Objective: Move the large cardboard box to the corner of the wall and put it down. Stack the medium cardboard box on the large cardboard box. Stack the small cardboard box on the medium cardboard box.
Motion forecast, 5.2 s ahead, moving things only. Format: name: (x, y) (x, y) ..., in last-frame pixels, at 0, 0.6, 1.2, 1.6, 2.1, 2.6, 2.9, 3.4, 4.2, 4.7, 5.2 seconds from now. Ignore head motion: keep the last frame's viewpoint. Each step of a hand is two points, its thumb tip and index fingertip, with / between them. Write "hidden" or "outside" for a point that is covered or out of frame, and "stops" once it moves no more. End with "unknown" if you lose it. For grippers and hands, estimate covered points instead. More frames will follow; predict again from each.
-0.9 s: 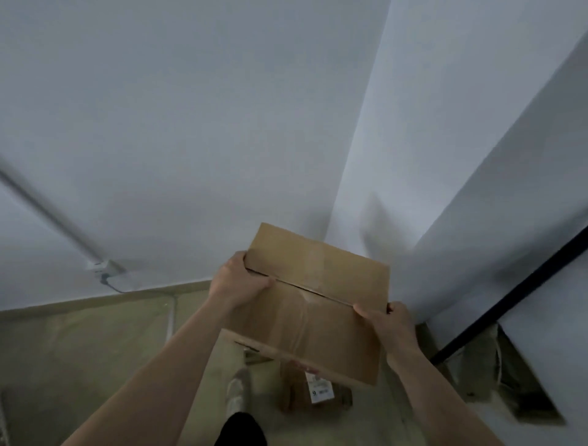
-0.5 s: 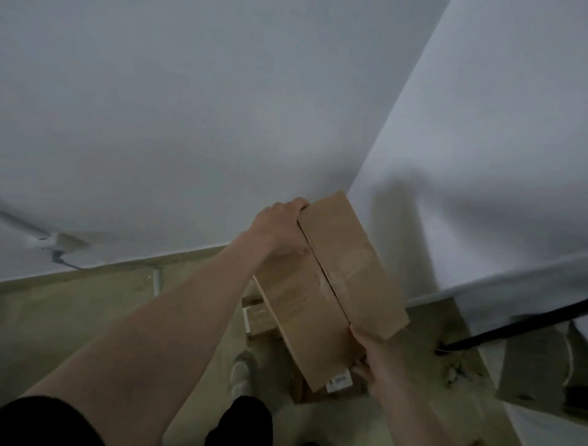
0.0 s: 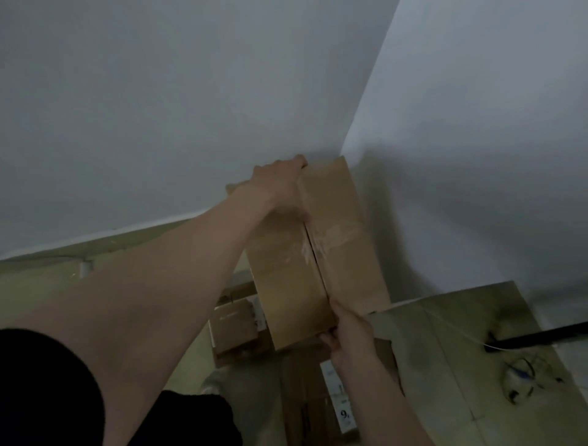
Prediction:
large plain cardboard box: (312, 253) (317, 275) (320, 264) (321, 301) stops
medium cardboard box with white shipping label: (331, 397) (331, 397) (331, 397) (331, 397) (339, 386) (325, 346) (333, 302) (330, 263) (330, 265) (321, 278) (321, 278)
left hand: (315, 220)/(306, 168) (313, 252)/(305, 216) (288, 253)/(283, 248) (306, 295)/(292, 300) (326, 359)/(299, 349) (324, 315)/(305, 275) (327, 266)/(334, 232) (306, 266)/(288, 256) (309, 245)/(294, 242) (224, 273)/(207, 276) (219, 317)/(216, 323)
right hand: (328, 299)/(335, 303) (332, 294)/(335, 297) (338, 278)/(336, 280) (356, 312)/(354, 322) (360, 343)/(372, 350) (372, 325)/(372, 331) (363, 321)/(358, 322) (356, 278)/(355, 284) (355, 252)/(354, 261) (322, 316)/(316, 323) (250, 321)/(252, 308)

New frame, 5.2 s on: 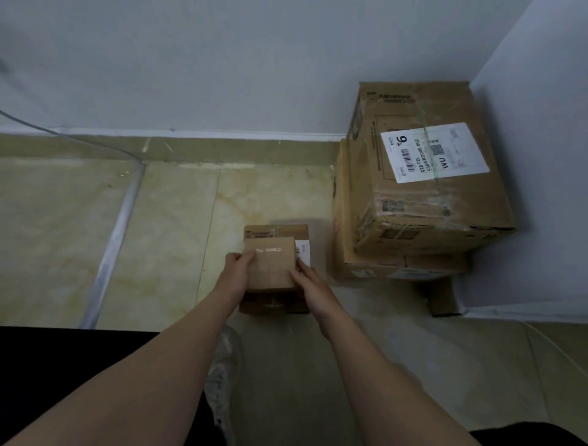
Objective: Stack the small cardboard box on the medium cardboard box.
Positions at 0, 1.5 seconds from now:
stack of two small cardboard boxes: (273, 267) (481, 78)
left hand: (253, 249)/(248, 259) (476, 47)/(437, 75)
right hand: (289, 266)/(295, 255) (545, 45)/(499, 80)

